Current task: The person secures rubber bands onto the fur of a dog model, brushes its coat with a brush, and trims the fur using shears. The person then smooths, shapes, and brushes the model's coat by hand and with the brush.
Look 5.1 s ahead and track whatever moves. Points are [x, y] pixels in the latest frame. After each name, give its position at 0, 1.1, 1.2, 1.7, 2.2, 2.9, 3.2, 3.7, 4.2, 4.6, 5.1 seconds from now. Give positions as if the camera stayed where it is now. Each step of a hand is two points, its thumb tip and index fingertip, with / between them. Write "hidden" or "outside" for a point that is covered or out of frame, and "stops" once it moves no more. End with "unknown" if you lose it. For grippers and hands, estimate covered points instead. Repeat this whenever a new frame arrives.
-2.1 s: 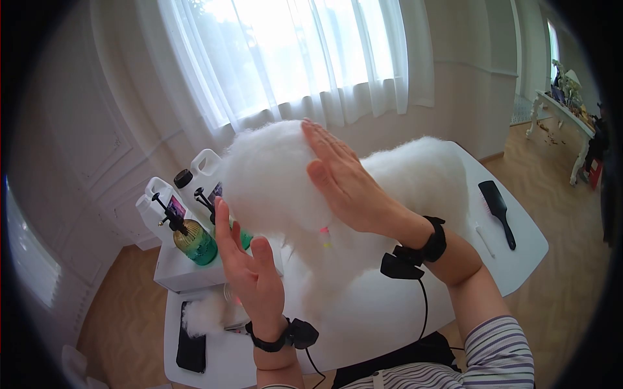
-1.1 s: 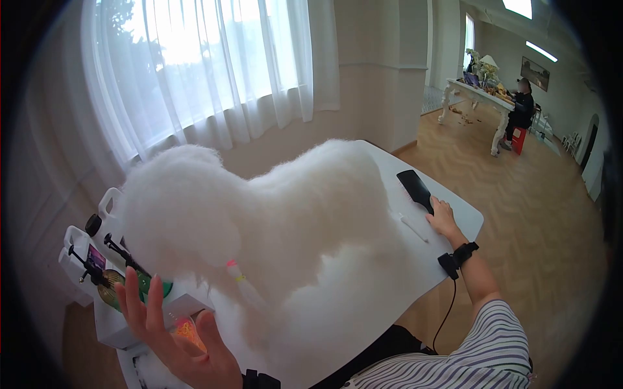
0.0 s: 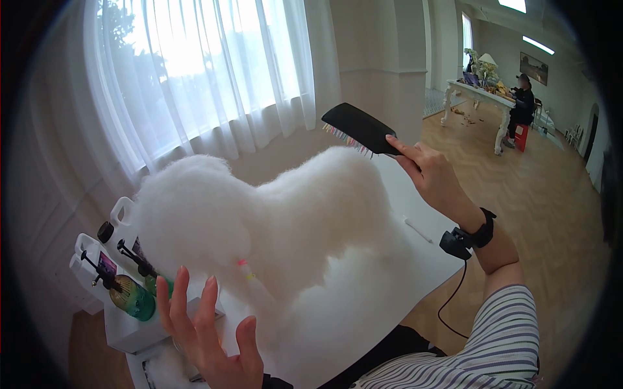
black paddle brush: [366, 130] [341, 207] [364, 182] [402, 195] [329, 111] [323, 140] [374, 156] [393, 152] [412, 208] [368, 211] [312, 342]
left hand: [248, 313]/[209, 285] [311, 328]/[301, 292] [312, 329]/[302, 293] [311, 325]/[301, 287] [303, 310]/[285, 275] [306, 312]/[287, 277] [307, 312]/[287, 278] [305, 309]/[290, 276] [300, 307]/[290, 284] [248, 308]/[245, 291] [207, 314]/[206, 289]
right hand: [401, 159]/[392, 139] [378, 248]/[369, 228] [389, 231]/[387, 206] [412, 226]/[412, 211] [376, 139]/[364, 119] [353, 134]/[343, 130] [384, 159]/[374, 154] [416, 200]/[419, 168] [422, 238]/[425, 219] [396, 244]/[399, 220] [364, 311]/[334, 331]

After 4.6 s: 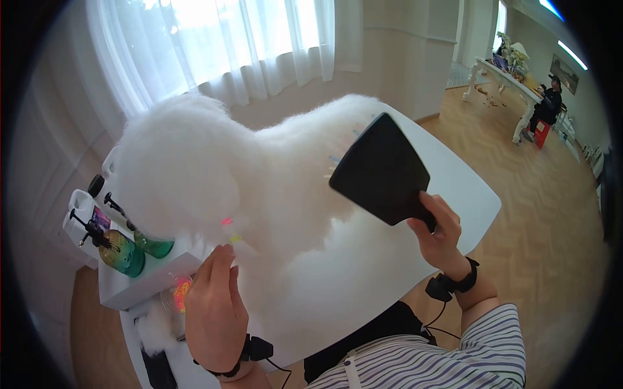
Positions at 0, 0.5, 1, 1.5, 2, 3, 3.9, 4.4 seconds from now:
black paddle brush: [385, 175] [305, 314] [287, 315] [223, 110] [221, 69] [414, 138] [446, 151] [391, 180]
left hand: [231, 274]/[229, 255] [185, 281]/[184, 251] [150, 283]/[148, 259] [205, 267]/[190, 239] [215, 273]/[186, 238] [233, 268]/[201, 227] [242, 261]/[215, 231] [240, 262]/[213, 236]
right hand: [408, 217]/[417, 191] [361, 286]/[326, 306] [350, 287]/[312, 303] [321, 165]/[295, 115] [262, 62]/[245, 51] [426, 145]/[419, 131] [453, 183]/[455, 162] [417, 212]/[418, 199]

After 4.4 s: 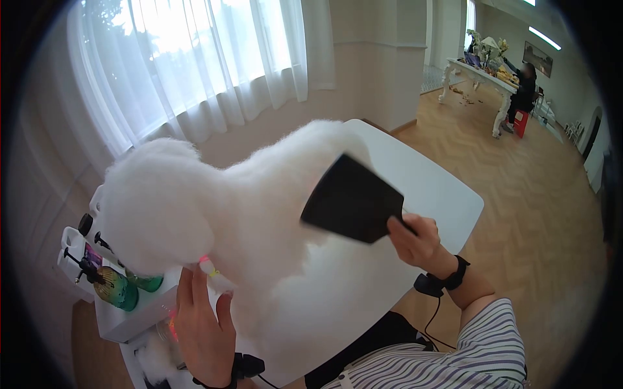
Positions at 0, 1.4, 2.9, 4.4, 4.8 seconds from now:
black paddle brush: [357, 202] [381, 95] [420, 177] stops
small white tube: [411, 214] [411, 214] [411, 214] [373, 144] [280, 147]
left hand: [221, 292]/[195, 270] [229, 296]/[203, 266] [235, 291]/[209, 264] [228, 300]/[222, 293] [232, 305]/[224, 294]
right hand: [388, 230]/[385, 218] [409, 148]/[405, 117] [417, 207]/[418, 196] [358, 144]/[357, 136] [270, 152]/[262, 140]

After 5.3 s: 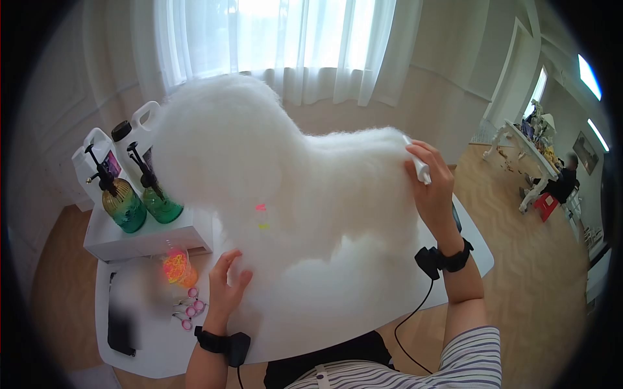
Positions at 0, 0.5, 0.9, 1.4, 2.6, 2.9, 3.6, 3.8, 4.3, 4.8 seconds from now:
small white tube: [418, 161] [454, 197] [445, 218] [429, 246] stops
green glass spray bottle: [162, 203] [162, 203] [162, 203] [162, 203] [162, 203] [162, 203] [162, 203] [170, 198] [166, 200] [172, 258]
left hand: [248, 271]/[240, 254] [249, 272]/[238, 254] [254, 274]/[240, 252] [256, 278]/[242, 252] [260, 281]/[243, 250] [265, 282]/[243, 249] [167, 182]/[137, 174] [163, 180]/[141, 175] [160, 180]/[144, 176] [168, 248]/[130, 228]
right hand: [405, 163]/[408, 151] [442, 194]/[449, 185] [437, 224]/[442, 223] [428, 249]/[431, 243] [393, 221]/[394, 207] [390, 213]/[391, 198] [401, 207]/[416, 177] [399, 209]/[414, 180] [399, 210]/[416, 186] [399, 217]/[414, 202]

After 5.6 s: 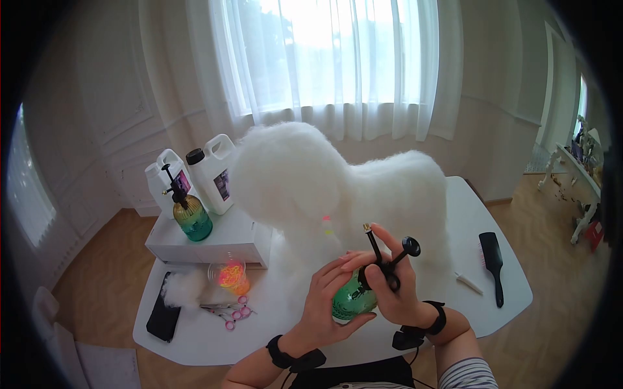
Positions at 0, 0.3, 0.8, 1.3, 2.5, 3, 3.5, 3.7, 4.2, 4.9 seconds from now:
green glass spray bottle: [356, 297] [350, 294] [350, 300] [351, 309] [372, 305] [361, 335] [325, 315] [327, 314] [301, 294] [369, 334]
left hand: [370, 306]/[351, 269] [362, 313]/[341, 260] [360, 321]/[339, 271] [359, 325]/[333, 279] [354, 323]/[341, 280] [289, 272]/[286, 267] [297, 275]/[295, 270] [297, 274]/[294, 269] [305, 272]/[294, 263] [309, 272]/[300, 262]
right hand: [370, 269]/[372, 227] [363, 277]/[368, 226] [350, 280]/[394, 225] [343, 290]/[376, 252] [357, 280]/[394, 224] [331, 322]/[339, 281] [286, 309]/[284, 257] [289, 310]/[285, 257] [249, 281]/[248, 213] [341, 330]/[345, 294]

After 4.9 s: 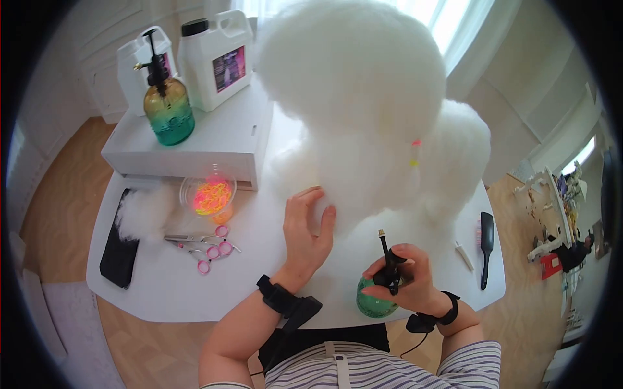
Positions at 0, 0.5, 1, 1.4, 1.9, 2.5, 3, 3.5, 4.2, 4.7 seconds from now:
green glass spray bottle: [379, 294] [410, 287] [432, 268] [441, 259] [445, 270] [445, 265] [493, 226] [496, 229] [445, 269] [408, 267]
left hand: [330, 208]/[322, 193] [326, 208]/[316, 197] [325, 208]/[313, 196] [326, 208]/[314, 195] [325, 209]/[314, 196] [331, 214]/[314, 195] [343, 224]/[316, 190] [337, 220]/[317, 190] stops
right hand: [364, 292]/[388, 249] [396, 281]/[422, 237] [436, 247]/[469, 220] [454, 234]/[487, 213] [461, 240]/[480, 224] [452, 239]/[477, 213] [518, 185]/[521, 165] [505, 183]/[511, 141] [434, 253]/[451, 203] [401, 252]/[434, 219]

